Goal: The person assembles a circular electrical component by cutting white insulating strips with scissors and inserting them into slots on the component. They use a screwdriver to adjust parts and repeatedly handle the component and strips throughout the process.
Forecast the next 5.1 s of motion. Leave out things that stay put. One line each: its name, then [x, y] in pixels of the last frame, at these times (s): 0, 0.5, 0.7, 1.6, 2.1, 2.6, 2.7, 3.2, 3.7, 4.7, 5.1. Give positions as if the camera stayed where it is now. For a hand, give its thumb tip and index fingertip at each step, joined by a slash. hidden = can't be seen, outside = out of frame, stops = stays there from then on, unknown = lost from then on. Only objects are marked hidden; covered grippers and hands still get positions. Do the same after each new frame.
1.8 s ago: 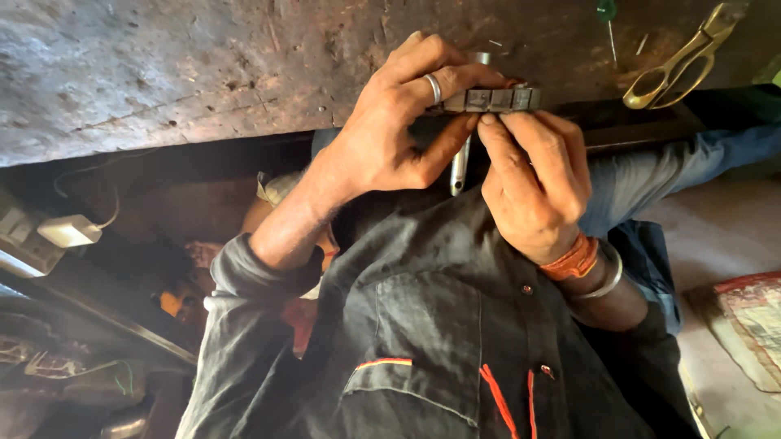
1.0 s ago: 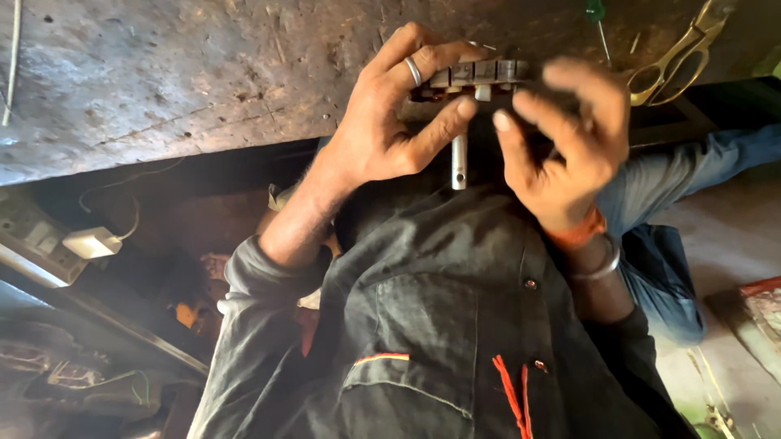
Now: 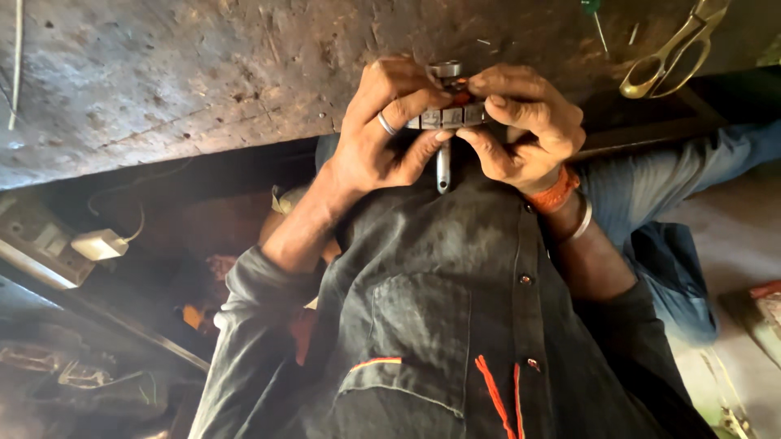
round copper-wound stator with shaft: [448, 112] [440, 86] [438, 74] [444, 58] [451, 87] [415, 96] [414, 89] [422, 73] [421, 64] [422, 68] [415, 68]
left hand: [454, 137]/[443, 99] [444, 125]/[432, 95] [440, 121]/[432, 91] [450, 96]/outside [431, 61]/[431, 5] [362, 55]/[382, 19] [365, 45]/[386, 6] [378, 53]/[392, 1] [435, 130]/[373, 18] [423, 118]/[396, 42] [414, 114]/[372, 58]
right hand: [461, 129]/[489, 99] [462, 137]/[484, 100] [459, 129]/[482, 92] [493, 54]/outside [563, 90]/[566, 71] [436, 94]/[440, 64] [426, 79]/[427, 56] [493, 49]/[494, 45] [478, 33]/[491, 21] [472, 40]/[469, 25] [458, 40]/[464, 34]

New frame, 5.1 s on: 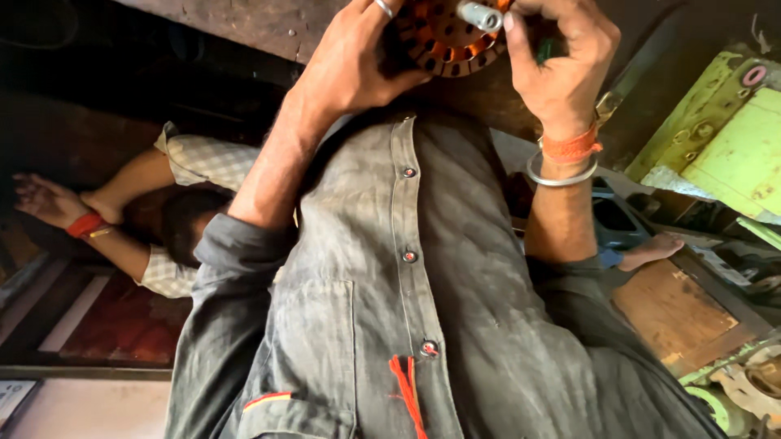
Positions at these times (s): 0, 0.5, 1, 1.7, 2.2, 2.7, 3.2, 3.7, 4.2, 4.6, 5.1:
round copper-wound stator with shaft: [451, 24] [449, 23] [480, 21] [442, 49] [447, 99] [448, 136] [445, 134] [453, 141] [449, 141] [444, 133] [443, 137]
left hand: [415, 76]/outside [425, 89]/outside [466, 13]/outside outside/[417, 22] [359, 74]/[411, 84] [405, 131]/[414, 135] [401, 151]/[409, 140] [409, 160]/[418, 144] [418, 164]/[423, 147] [395, 151]/[397, 140] [415, 176]/[411, 143]
right hand: [516, 14]/[528, 10] [517, 23]/[512, 8] [558, 10]/outside [448, 137]/[496, 74] [465, 145]/[496, 95] [469, 175]/[492, 125] [478, 178]/[481, 151] [480, 189]/[493, 174] [477, 184]/[484, 178] [506, 197]/[509, 190] [513, 213]/[553, 162]

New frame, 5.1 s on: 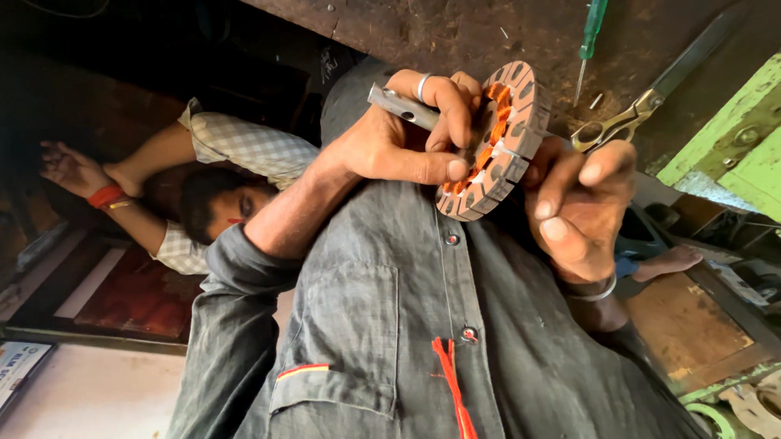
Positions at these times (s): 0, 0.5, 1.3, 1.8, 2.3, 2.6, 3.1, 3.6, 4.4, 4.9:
round copper-wound stator with shaft: [492, 141] [496, 145] [490, 152] [493, 149] [492, 150] [490, 154] [486, 167] [476, 158] [522, 47] [492, 38]
left hand: [460, 175]/[460, 144] [469, 193]/[482, 148] [469, 187]/[459, 163] [459, 176]/[449, 157] [462, 199]/[459, 164] [467, 195]/[482, 161] [481, 194]/[488, 175] [420, 144]/[420, 143] [511, 82]/[494, 78] [488, 82]/[471, 70]
right hand: [546, 219]/[590, 174] [557, 189]/[591, 164] [493, 211]/[517, 205] [525, 205]/[544, 204] [511, 210]/[535, 205] [512, 210]/[535, 207] [504, 240]/[522, 224] [450, 249]/[589, 87] [439, 111]/[570, 10] [434, 100]/outside

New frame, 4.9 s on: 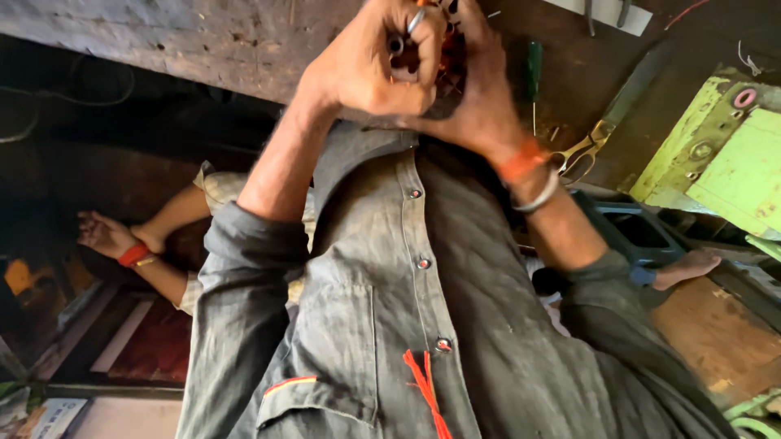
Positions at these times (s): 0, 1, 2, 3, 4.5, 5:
large brass-handled scissors: [600, 132] hidden [554, 137] [496, 68] [495, 77] [487, 97]
long white insulating strip: [598, 9] outside outside outside outside outside
left hand: [428, 97]/[411, 89] outside outside outside outside outside
right hand: [395, 121]/[468, 7] [578, 33]/[594, 27] [525, 186]/[520, 197] [455, 117]/[466, 128] [462, 119]/[469, 130] [448, 149]/[463, 137]

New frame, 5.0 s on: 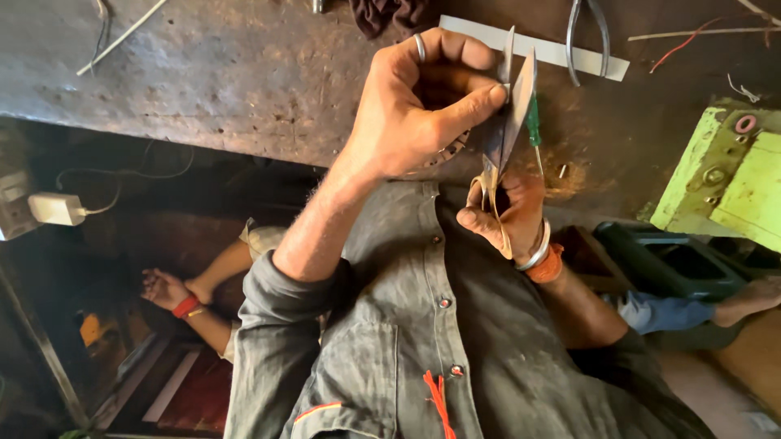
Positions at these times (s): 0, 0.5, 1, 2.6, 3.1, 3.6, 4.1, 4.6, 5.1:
large brass-handled scissors: [493, 168] [493, 171] [528, 152] [631, 144] stops
long white insulating strip: [537, 49] [537, 49] [537, 49] [529, 43] [574, 69] [588, 56] [565, 54] [560, 65] [566, 66]
small white insulation piece: [506, 90] [507, 87] [481, 83] [528, 95] [538, 71] [506, 60] [490, 60] [507, 70] [502, 71]
left hand: [496, 96]/[486, 61] [498, 94]/[476, 75] [463, 96]/[445, 81] [452, 28]/[432, 6] [483, 61]/[476, 36] [491, 70]/[494, 50] [481, 62]/[487, 42] [491, 61]/[485, 78] [486, 77]/[492, 71]
right hand: [460, 214]/[475, 201] [457, 206]/[478, 205] [498, 189]/[514, 193] [535, 103]/[534, 87] [540, 81]/[541, 63] [513, 71]/[517, 59] [531, 70]/[527, 80] [517, 74]/[534, 86] [505, 80]/[528, 94]

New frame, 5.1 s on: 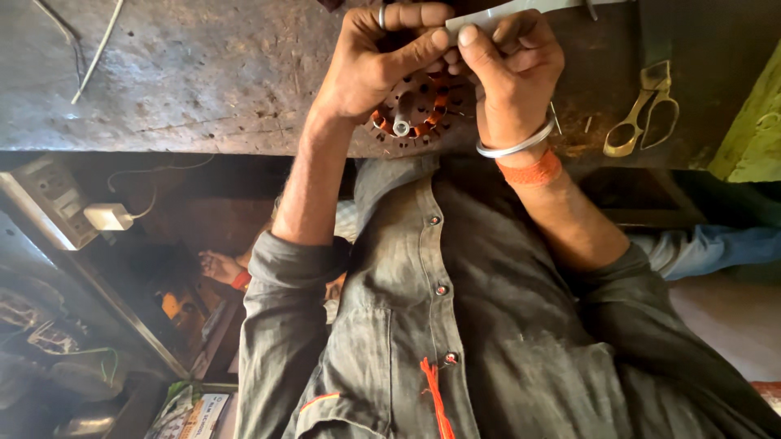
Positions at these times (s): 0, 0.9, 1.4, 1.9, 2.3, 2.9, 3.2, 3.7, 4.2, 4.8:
large brass-handled scissors: [655, 76] [650, 71] [640, 91] [479, 127] [455, 101] [455, 100] [457, 100] [471, 100] [629, 61] [585, 44]
long white insulating strip: [527, 6] [531, 4] outside [511, 4] [499, 2] outside [510, 3] stops
small white insulation piece: [461, 24] [451, 19] [439, 5] [436, 5] [437, 3] [440, 5] hidden hidden hidden [460, 164]
small white insulation piece: hidden hidden hidden hidden hidden hidden hidden [427, 9] [461, 119] [452, 129]
left hand: [442, 37]/[450, 27] [443, 18]/[449, 15] [434, 3]/[438, 2] [432, 7]/[434, 9] [427, 3]/[419, 25] [431, 2]/[428, 25] [431, 5]/[427, 25] [422, 10]/[415, 13] [444, 144]/[432, 113] [378, 127]/[420, 105]
right hand: [468, 34]/[499, 46] [621, 132]/[644, 123] [615, 123]/[617, 139] [464, 172]/[472, 178] [431, 145]/[442, 153] [429, 143]/[445, 154] [428, 142]/[446, 155] [438, 144]/[455, 154] [502, 131]/[527, 109] [474, 132]/[506, 122]

